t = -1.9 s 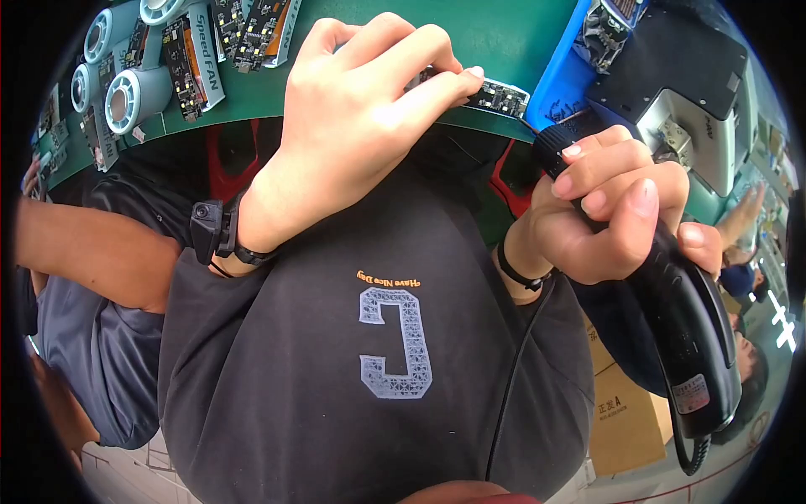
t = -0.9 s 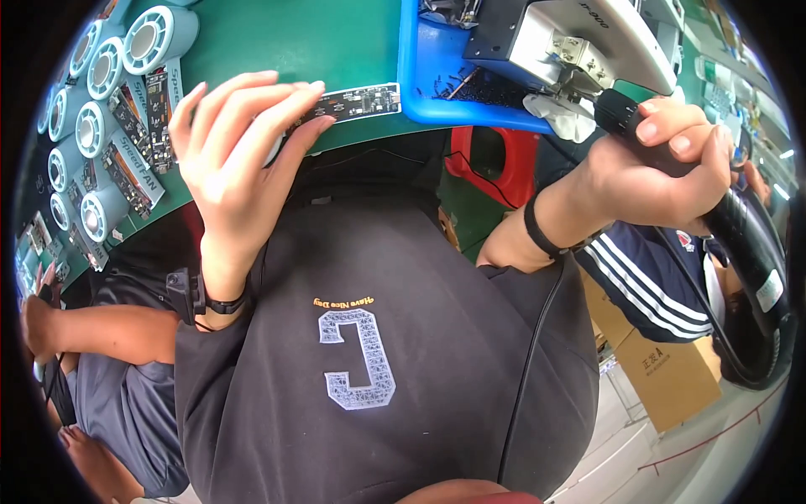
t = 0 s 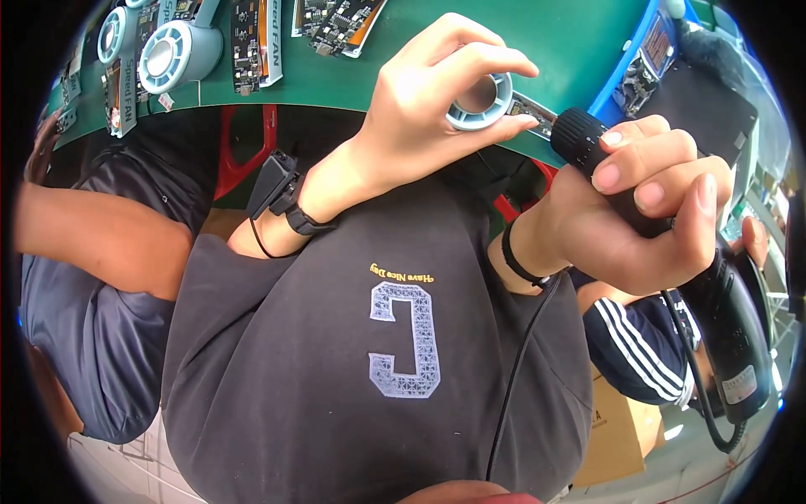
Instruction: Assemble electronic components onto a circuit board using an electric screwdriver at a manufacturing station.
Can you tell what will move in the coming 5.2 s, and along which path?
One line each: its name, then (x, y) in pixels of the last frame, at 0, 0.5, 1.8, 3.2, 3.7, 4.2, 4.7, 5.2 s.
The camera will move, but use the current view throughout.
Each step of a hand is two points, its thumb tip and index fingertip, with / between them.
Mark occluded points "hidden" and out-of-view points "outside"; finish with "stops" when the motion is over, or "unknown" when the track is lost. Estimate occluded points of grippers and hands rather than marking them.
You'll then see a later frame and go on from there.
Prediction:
black electric screwdriver: (699, 258) (689, 258) (701, 229) (650, 277) (649, 259) (648, 261) (657, 305) (662, 323)
light blue handheld fan with circuit board: (510, 106) (509, 107) (520, 109) (505, 108) (501, 104) (502, 110) (499, 101) (569, 24)
left hand: (521, 116)/(527, 72) (520, 114)/(527, 79) (530, 125)/(548, 78) (519, 108)/(545, 90) (507, 90)/(533, 82) (505, 122)/(533, 66) (490, 111)/(511, 73) unknown
right hand: (720, 240)/(720, 202) (706, 223)/(727, 201) (700, 144)/(690, 131) (678, 382)/(753, 293) (678, 359)/(729, 238) (668, 311)/(721, 211) (640, 286)/(701, 196) (674, 348)/(697, 307)

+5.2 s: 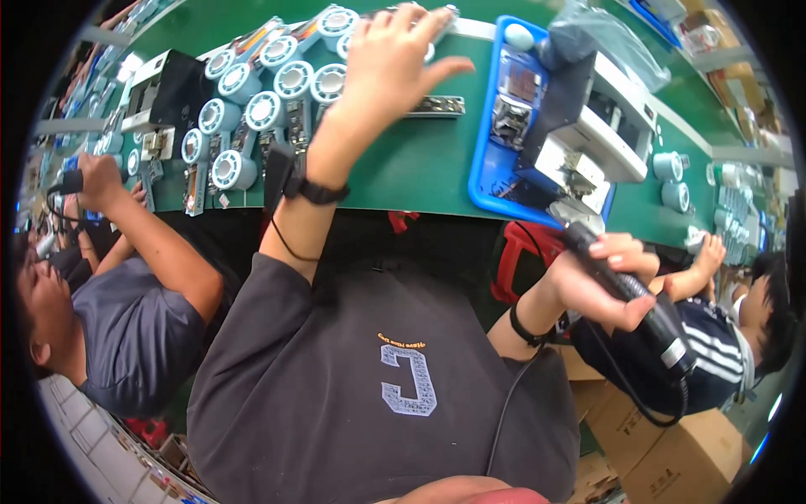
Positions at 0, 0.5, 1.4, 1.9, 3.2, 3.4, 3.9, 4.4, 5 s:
black electric screwdriver: (630, 292) (675, 240) (580, 225) (545, 179) (674, 261) (674, 243) (629, 191) (535, 194) (512, 200)
light blue handheld fan with circuit board: (428, 38) (411, 87) (386, 170) (374, 169) (401, 169) (406, 169) (396, 168) (371, 167) (381, 171)
left hand: (448, 50)/(450, 17) (459, 26)/(459, 5) (406, 187)/(416, 173) (418, 186)/(427, 174) (408, 185)/(417, 173) (414, 186)/(422, 173) (410, 182)/(417, 172) (419, 160)/(417, 163) (416, 167)/(417, 168)
right hand: (654, 306)/(664, 256) (686, 234)/(661, 180) (628, 247)/(630, 163) (573, 182)/(556, 117) (694, 235)/(667, 238) (681, 214)/(654, 220) (636, 163)/(620, 175) (534, 160)/(517, 169) (506, 168)/(505, 162)

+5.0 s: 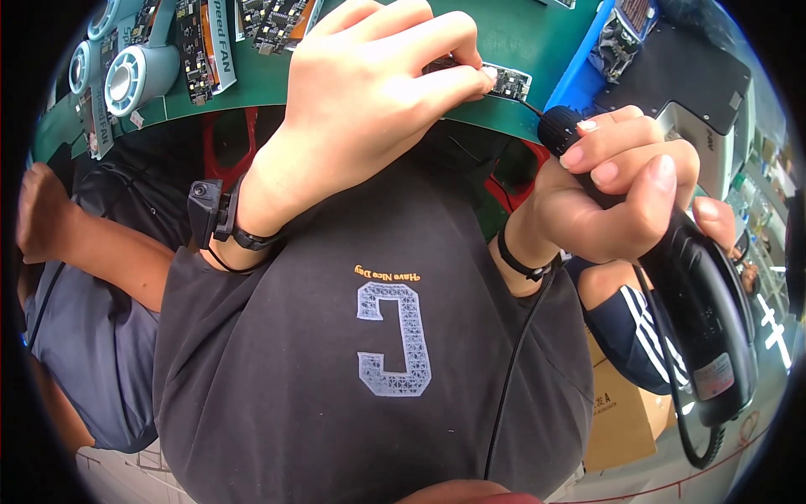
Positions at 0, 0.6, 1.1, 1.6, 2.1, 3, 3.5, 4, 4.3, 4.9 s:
black electric screwdriver: (667, 246) (672, 298) (732, 278) (693, 298) (683, 235) (692, 284) (675, 298) (680, 271) (677, 240) (678, 244)
light blue handheld fan with circuit board: (441, 71) (448, 75) (474, 88) (460, 84) (466, 85) (463, 89) (463, 89) (467, 90) stops
left hand: (482, 62)/(490, 67) (462, 94)/(490, 78) (463, 96)/(504, 72) (467, 94)/(471, 22) (473, 97)/(480, 44) (476, 77)/(499, 79) (473, 69)/(476, 69) (465, 59)/(487, 29) (470, 98)/(499, 29) (466, 82)/(494, 54)
right hand: (674, 185)/(679, 181) (694, 280)/(676, 262) (742, 246)/(729, 235) (729, 304)/(733, 273) (718, 198)/(662, 182) (736, 290)/(736, 264) (726, 316)/(753, 302) (714, 265)/(727, 229) (702, 243)/(701, 200) (699, 225)/(688, 189)

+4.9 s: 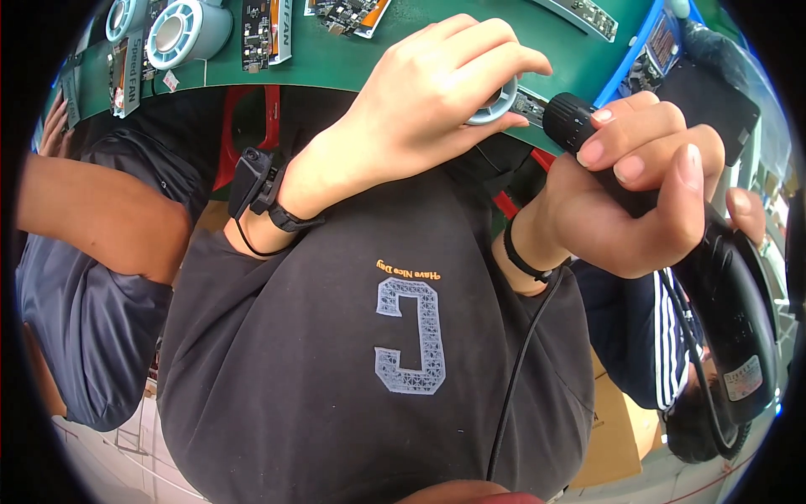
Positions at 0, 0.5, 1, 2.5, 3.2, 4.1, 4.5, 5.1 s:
black electric screwdriver: (693, 239) (693, 249) (684, 227) (706, 319) (724, 294) (680, 238) (664, 221) (660, 239)
light blue handheld fan with circuit board: (516, 101) (518, 103) (515, 99) (459, 75) (473, 69) (505, 82) (498, 82) (506, 90)
left hand: (511, 93)/(545, 72) (516, 115)/(538, 75) (515, 113)/(541, 71) (463, 95)/(490, 68) (477, 88)/(502, 62) (499, 63)/(523, 59) (493, 88)/(513, 61) (486, 59)/(505, 55)
right hand: (708, 226)/(701, 197) (709, 201)/(751, 184) (653, 133)/(714, 137) (708, 345)/(727, 280) (734, 309)/(712, 239) (712, 333)/(755, 195) (694, 324)/(741, 179) (685, 357)/(741, 221)

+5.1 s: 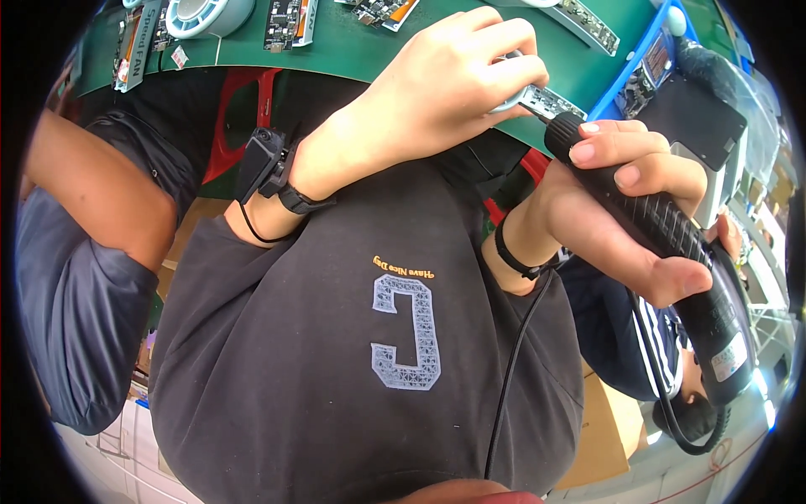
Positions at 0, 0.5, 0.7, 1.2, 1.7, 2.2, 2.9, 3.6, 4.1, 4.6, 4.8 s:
black electric screwdriver: (667, 233) (659, 230) (675, 239) (687, 315) (643, 291) (630, 227) (639, 423) (658, 370) (668, 242) (661, 234) (659, 239)
light blue handheld fan with circuit board: (524, 96) (523, 95) (523, 93) (531, 49) outside hidden hidden hidden hidden hidden hidden
light blue handheld fan with circuit board: (394, 6) (394, 6) (394, 6) (394, 6) (394, 6) (394, 6) outside (466, 58) (478, 76) (485, 80) (481, 74)
left hand: (509, 66)/(529, 64) (519, 92)/(531, 77) (512, 103)/(528, 83) (530, 54)/(543, 32) unknown
right hand: (692, 336)/(736, 216) (680, 312)/(725, 204) (668, 275)/(712, 168) (695, 318)/(734, 240) (633, 287)/(651, 240) (606, 222)/(615, 184) (676, 439)/(722, 415) (716, 389)/(742, 353) (682, 243)/(697, 196) (662, 221)/(697, 192) (649, 238)/(697, 202)

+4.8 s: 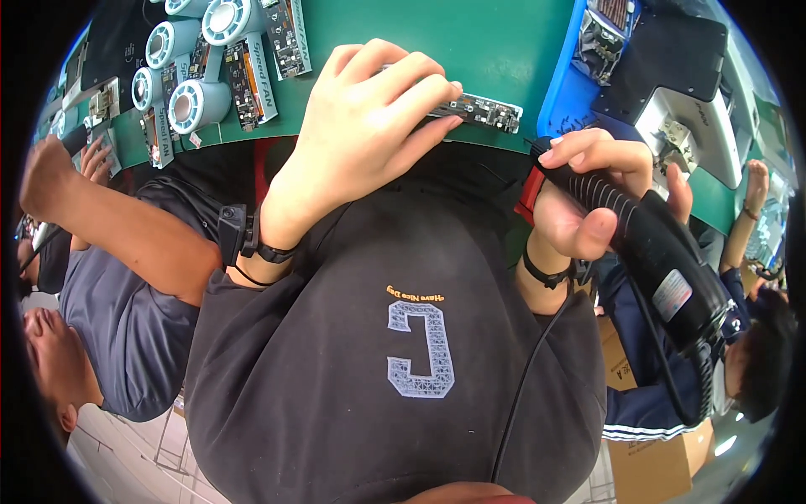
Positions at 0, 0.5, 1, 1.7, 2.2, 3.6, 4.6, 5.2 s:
black electric screwdriver: (636, 227) (637, 228) (643, 216) (643, 211) (640, 208) (751, 255) (662, 192) (658, 183)
left hand: (442, 118)/(449, 90) (445, 113)/(446, 90) (445, 113)/(447, 86) (440, 116)/(445, 90) (447, 118)/(450, 94) (455, 106)/(458, 93) (466, 107)/(468, 90) (468, 108)/(469, 88)
right hand: (610, 228)/(688, 168) (595, 197)/(675, 171) (595, 173)/(672, 143) (608, 176)/(650, 152) (593, 179)/(635, 146) (765, 281)/(782, 225) (688, 171)/(650, 140) (676, 144)/(687, 104)

